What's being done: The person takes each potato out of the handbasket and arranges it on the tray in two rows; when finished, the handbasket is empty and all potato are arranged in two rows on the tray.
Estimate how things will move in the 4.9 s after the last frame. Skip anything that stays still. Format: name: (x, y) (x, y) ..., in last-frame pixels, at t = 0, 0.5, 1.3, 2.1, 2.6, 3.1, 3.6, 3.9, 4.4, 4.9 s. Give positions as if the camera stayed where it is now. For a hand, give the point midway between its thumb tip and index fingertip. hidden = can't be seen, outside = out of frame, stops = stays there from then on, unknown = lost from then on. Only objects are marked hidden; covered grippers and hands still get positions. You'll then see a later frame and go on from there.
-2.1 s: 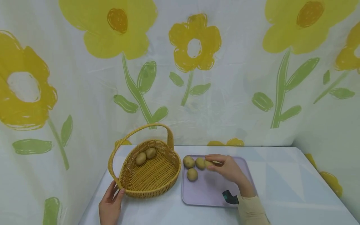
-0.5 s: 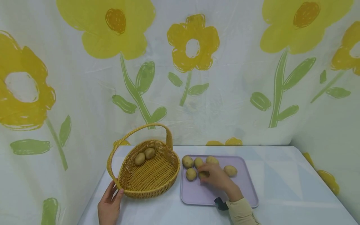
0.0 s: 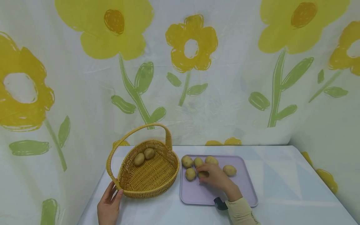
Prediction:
right hand: (197, 177) (197, 172) (177, 156) (153, 147) (150, 147) (143, 146) (143, 149) (143, 148) (143, 149) (143, 151)

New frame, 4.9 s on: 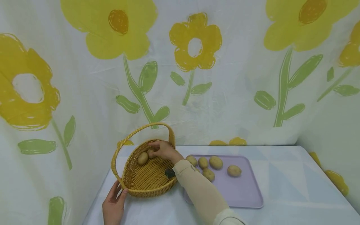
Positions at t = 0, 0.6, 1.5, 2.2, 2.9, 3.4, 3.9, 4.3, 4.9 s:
small yellow-brown potato: (152, 153) (152, 155) (151, 155) (151, 157) (150, 155) (148, 152) (149, 149) (155, 145) (172, 143)
right hand: (147, 150) (148, 153) (148, 155) (147, 156) (147, 153) (146, 150) (148, 147) (154, 143) (173, 141)

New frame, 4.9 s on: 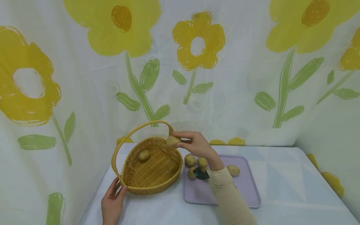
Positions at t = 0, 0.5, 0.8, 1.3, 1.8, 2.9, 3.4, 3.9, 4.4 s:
small yellow-brown potato: (173, 142) (197, 145) (207, 150) (221, 157) (223, 165) (221, 171) (221, 173) (220, 176) (220, 176)
right hand: (174, 140) (197, 144) (208, 149) (223, 157) (223, 164) (221, 170) (220, 171) (217, 174) (217, 174)

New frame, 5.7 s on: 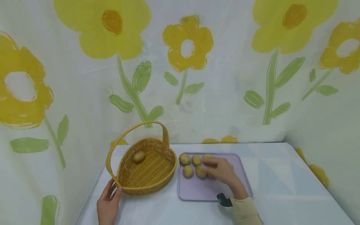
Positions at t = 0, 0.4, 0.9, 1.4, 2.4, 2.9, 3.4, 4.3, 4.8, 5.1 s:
right hand: (202, 167) (193, 160) (179, 153) (167, 149) (146, 147) (142, 148) (138, 147) (135, 149) stops

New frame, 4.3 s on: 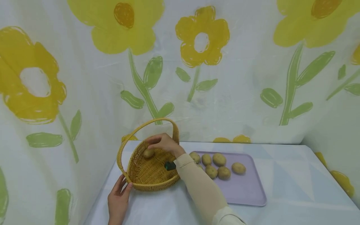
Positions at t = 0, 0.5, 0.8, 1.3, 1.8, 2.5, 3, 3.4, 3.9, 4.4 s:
right hand: (145, 145) (145, 146) (145, 146) (144, 149) (145, 151) (146, 154) (146, 155) (145, 157) stops

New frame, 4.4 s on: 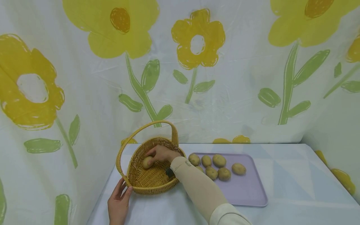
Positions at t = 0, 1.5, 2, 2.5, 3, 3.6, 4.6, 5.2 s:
oval yellow-brown potato: (148, 162) (148, 161) (148, 160) (151, 156) (157, 154) (172, 154) (211, 165) (231, 172)
right hand: (144, 161) (144, 160) (145, 158) (148, 154) (155, 152) (171, 152) (211, 162) (232, 170)

